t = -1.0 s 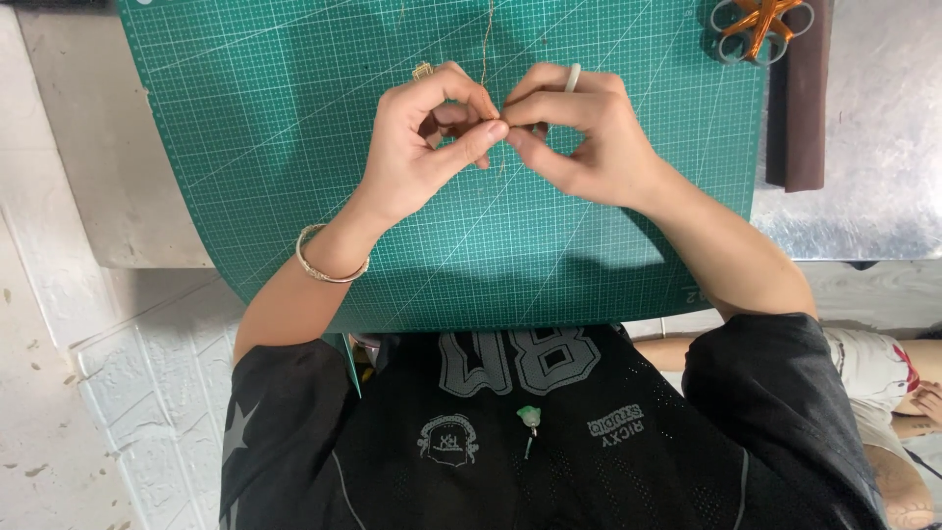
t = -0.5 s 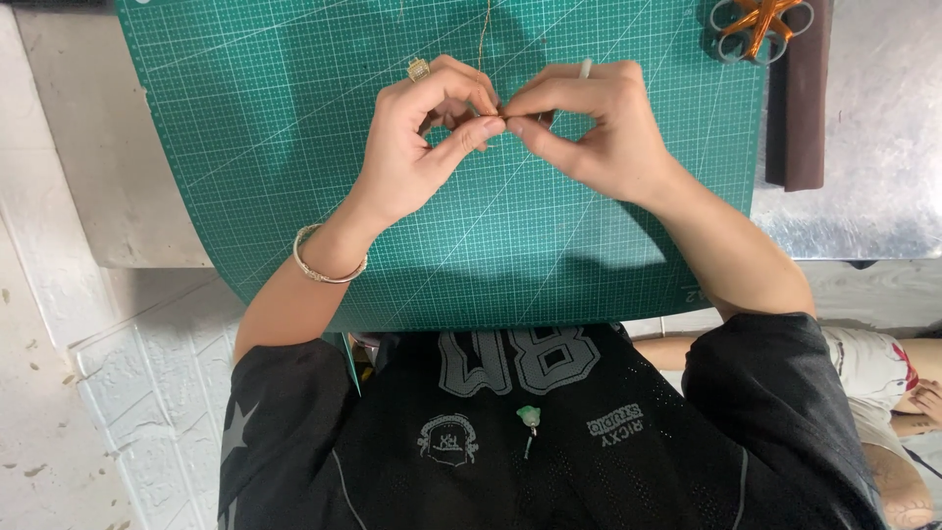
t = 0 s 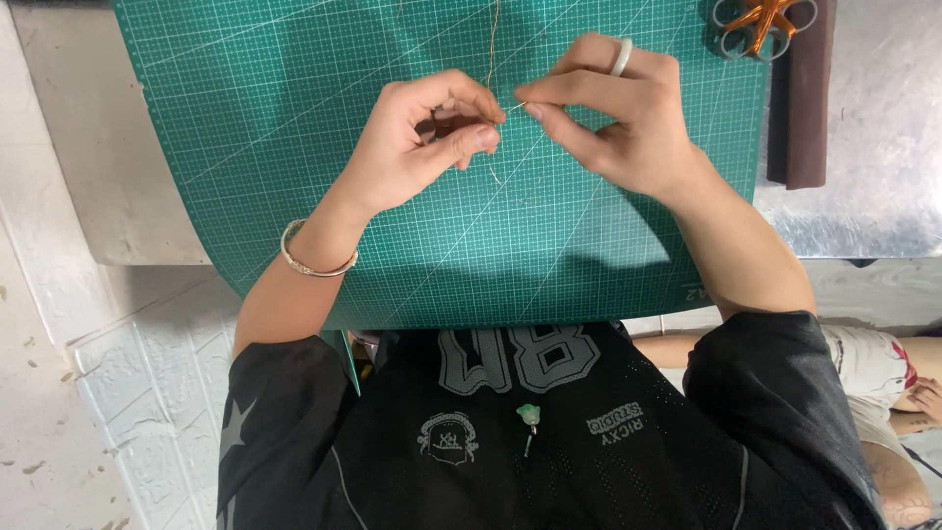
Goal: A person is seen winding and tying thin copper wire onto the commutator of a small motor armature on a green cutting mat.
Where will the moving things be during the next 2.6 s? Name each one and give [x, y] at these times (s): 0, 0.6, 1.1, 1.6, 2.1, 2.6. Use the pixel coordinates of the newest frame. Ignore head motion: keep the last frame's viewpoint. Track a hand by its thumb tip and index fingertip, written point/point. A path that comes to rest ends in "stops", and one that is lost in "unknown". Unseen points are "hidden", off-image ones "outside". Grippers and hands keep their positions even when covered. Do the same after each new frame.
thin copper wire: [497, 106] [499, 98] [503, 98] [500, 90] [498, 73] [501, 68]
left hand: [497, 135]/[499, 124] [509, 128]/[504, 109] [500, 134]/[515, 95] [496, 131]/[500, 123] [494, 127]/[499, 122] [501, 139]/[491, 141]
right hand: [526, 102]/[520, 94] [510, 118]/[510, 124] [513, 115]/[516, 117] [509, 116]/[510, 116] [509, 99]/[501, 95] [504, 105]/[510, 113]

